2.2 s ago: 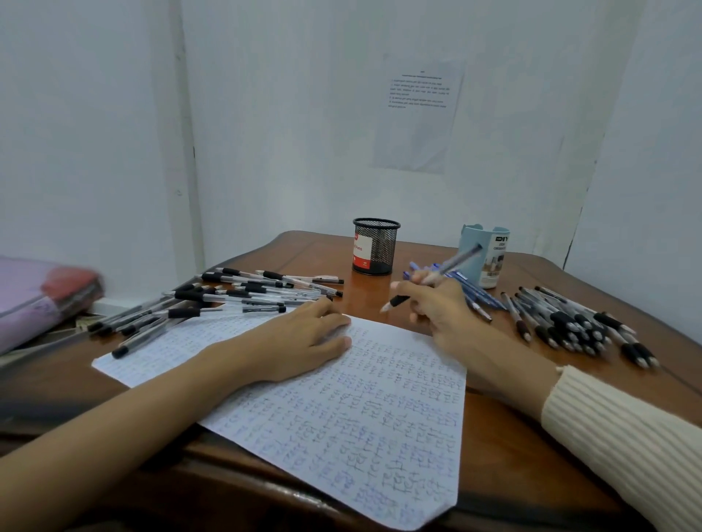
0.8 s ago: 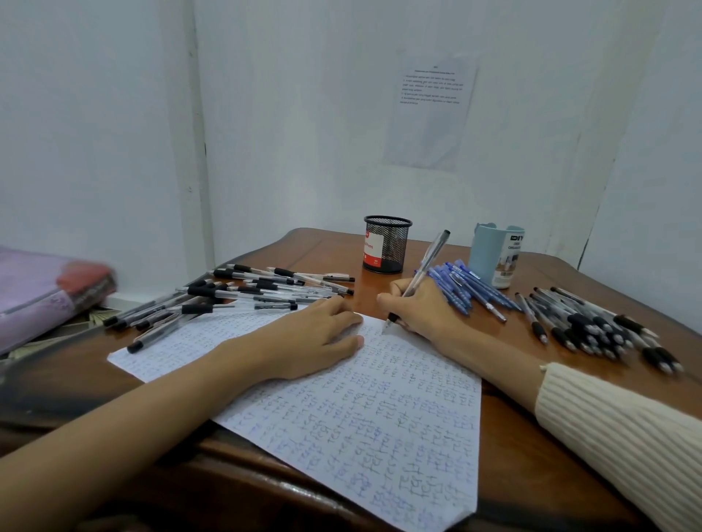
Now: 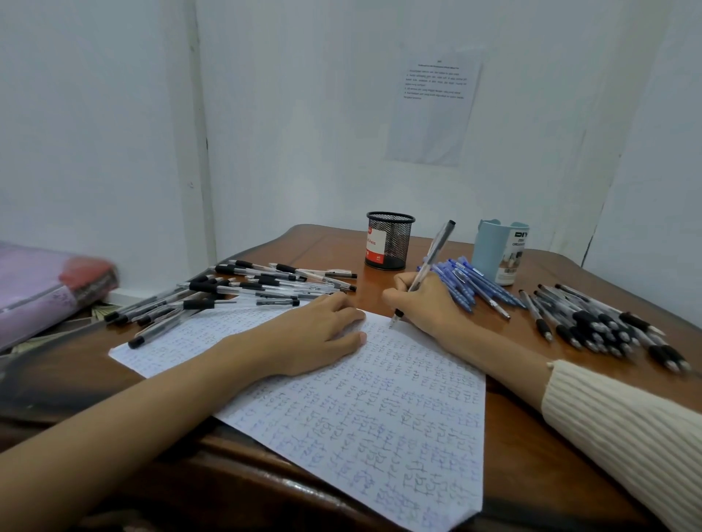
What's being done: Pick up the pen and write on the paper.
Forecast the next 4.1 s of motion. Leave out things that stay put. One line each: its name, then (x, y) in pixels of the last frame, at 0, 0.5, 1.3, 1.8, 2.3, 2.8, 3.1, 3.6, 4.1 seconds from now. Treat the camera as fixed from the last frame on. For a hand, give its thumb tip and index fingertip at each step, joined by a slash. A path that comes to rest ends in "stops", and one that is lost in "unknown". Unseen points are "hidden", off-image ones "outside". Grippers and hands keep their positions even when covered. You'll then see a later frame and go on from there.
clear pen with black grip: (424, 271) (445, 267) (449, 290) hidden hidden hidden hidden hidden hidden
clear pen with black grip: hidden hidden hidden hidden hidden hidden (312, 288) (360, 263) (445, 282)
left hand: (371, 331)/(373, 309) (371, 331)/(373, 309) (376, 335)/(394, 322) (360, 340)/(380, 321) (380, 331)/(386, 322) (320, 319)/(328, 305) (317, 315)/(324, 300) (321, 318)/(342, 310) (379, 330)/(382, 303)
right hand: (385, 295)/(402, 302) (418, 238)/(405, 287) (428, 265)/(424, 269) unknown

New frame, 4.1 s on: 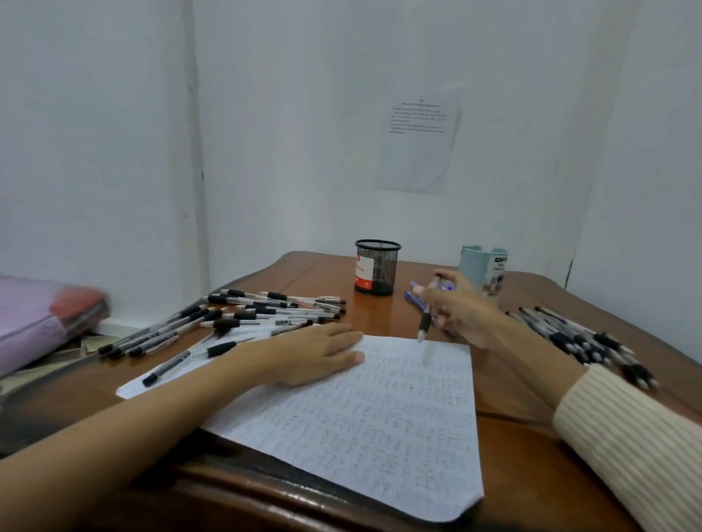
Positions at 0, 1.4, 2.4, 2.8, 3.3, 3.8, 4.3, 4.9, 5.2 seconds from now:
clear pen with black grip: (429, 307) (421, 301) (412, 301) (410, 301) (411, 299) (415, 300) (400, 318) (567, 308) (572, 322)
left hand: (365, 356)/(369, 329) (355, 354)/(366, 336) (356, 354)/(367, 336) (355, 354)/(367, 336) (356, 354)/(367, 336) (354, 354)/(366, 336) (354, 355)/(365, 337) (348, 359)/(362, 335) (348, 359)/(362, 335)
right hand: (414, 289)/(428, 272) (373, 301)/(398, 320) (380, 309)/(389, 324) (381, 312)/(388, 327) (384, 314)/(391, 326) (398, 278)/(390, 308) (387, 290)/(371, 310) (551, 300)/(557, 305) (557, 312)/(572, 319)

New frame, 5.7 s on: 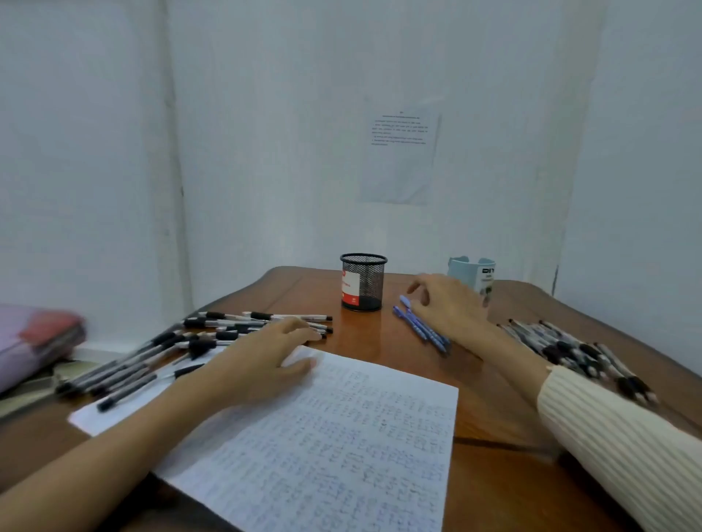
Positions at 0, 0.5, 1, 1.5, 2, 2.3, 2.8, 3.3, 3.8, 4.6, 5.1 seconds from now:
clear pen with black grip: (298, 317) (294, 316) (349, 287) (414, 346) (410, 339) (425, 322) (403, 317) (405, 318) (402, 315) (422, 312) (403, 346)
left hand: (322, 357)/(331, 329) (313, 357)/(311, 338) (325, 353)/(330, 340) (344, 381)/(359, 355) (350, 384)/(359, 360) stops
right hand: (412, 294)/(408, 286) (322, 317)/(321, 314) (370, 253)/(365, 258) (409, 316)/(409, 297) (381, 328)/(390, 315) (399, 309)/(375, 320) (355, 340)/(383, 359) (362, 349)/(378, 367) (366, 350)/(382, 367) (377, 315)/(390, 333) (385, 325)/(378, 341)

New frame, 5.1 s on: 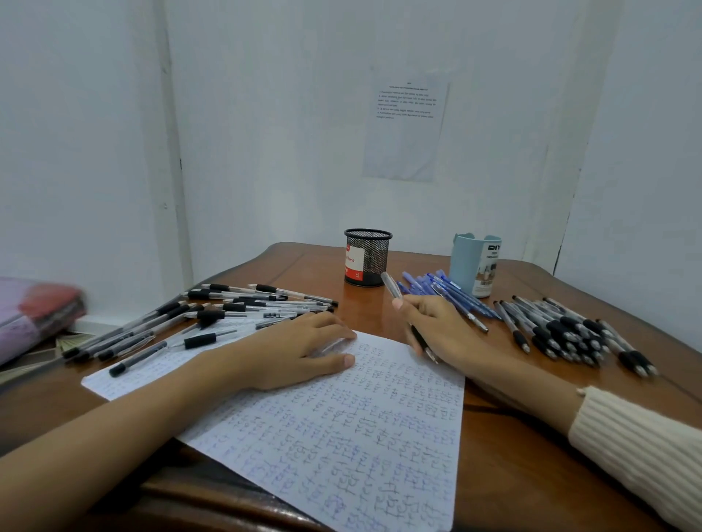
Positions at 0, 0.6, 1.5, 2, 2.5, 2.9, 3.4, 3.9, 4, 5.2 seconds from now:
clear pen with black grip: hidden hidden hidden (265, 312) (341, 278) (396, 307) (431, 289) (419, 297) stops
left hand: (356, 356)/(364, 334) (357, 356)/(367, 336) (339, 336)/(336, 319) (245, 353)/(244, 320) (239, 355)/(243, 333) (275, 351)/(280, 329) (308, 348)/(308, 345) (351, 371)/(359, 340) stops
right hand: (392, 298)/(383, 314) (393, 307)/(388, 290) (425, 279)/(417, 280) (275, 322)/(267, 317) (359, 253)/(357, 259) (389, 282)/(395, 264) (400, 291)/(419, 283) (367, 308)/(396, 326) (377, 305)/(400, 323) (392, 317)/(403, 323)

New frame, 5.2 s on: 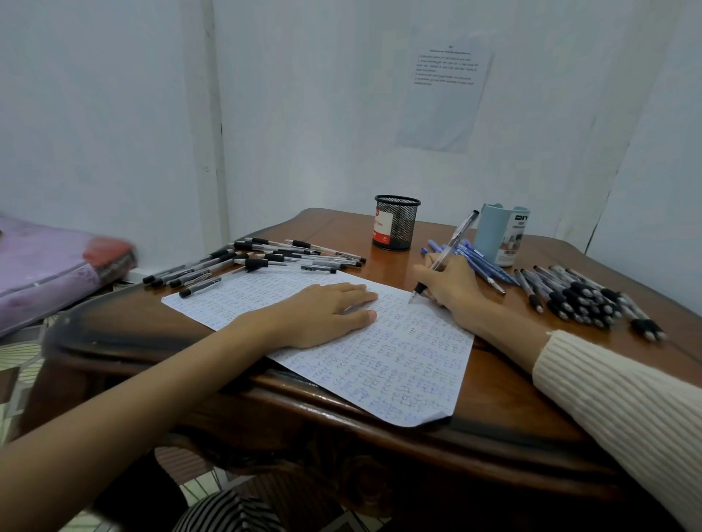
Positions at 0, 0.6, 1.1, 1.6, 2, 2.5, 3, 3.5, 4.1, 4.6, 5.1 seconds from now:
clear pen with black grip: (445, 255) (446, 250) (413, 272) (416, 269) (410, 275) (514, 259) (583, 283) hidden hidden hidden hidden
clear pen with black grip: hidden hidden hidden hidden hidden hidden hidden hidden (309, 248) (441, 267) (436, 269)
left hand: (375, 311)/(383, 290) (375, 311)/(383, 289) (367, 302)/(370, 289) (366, 300)/(370, 287) (366, 301)/(370, 288) (368, 303)/(374, 289) (374, 304)/(377, 293) (303, 302)/(298, 288) (276, 296)/(282, 283) (386, 309)/(383, 293) (396, 314)/(392, 294)
right hand: (415, 273)/(425, 278) (411, 259)/(418, 275) (398, 254)/(392, 250) (403, 237)/(388, 266) (393, 245)/(381, 270) (500, 249)/(504, 259) (570, 266)/(578, 273) (352, 247)/(347, 241) (315, 250)/(321, 244) (435, 235)/(443, 225) (418, 255)/(434, 241)

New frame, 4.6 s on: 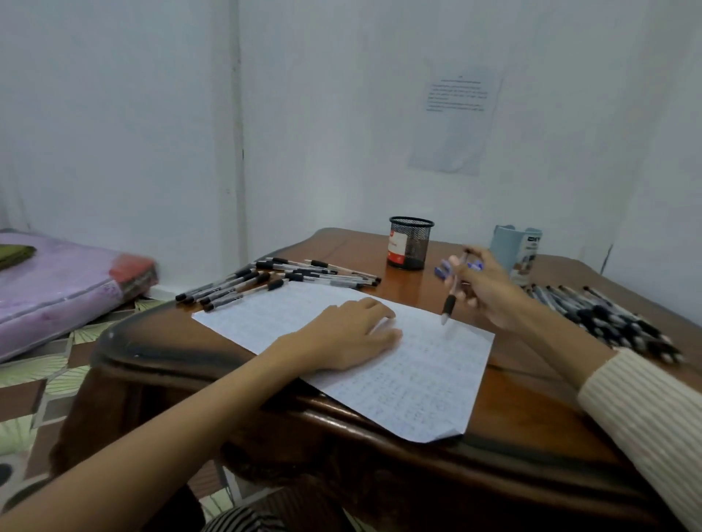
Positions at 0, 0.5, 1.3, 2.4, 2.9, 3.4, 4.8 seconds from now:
clear pen with black grip: (455, 287) (450, 289) (462, 278) (465, 276) (465, 272) (462, 260) (454, 291)
right hand: (449, 256)/(456, 247) (433, 276)/(448, 262) (417, 281)/(426, 300) (430, 298)/(442, 309) (432, 296)/(441, 307) (429, 272)/(441, 272) (433, 268)/(418, 287)

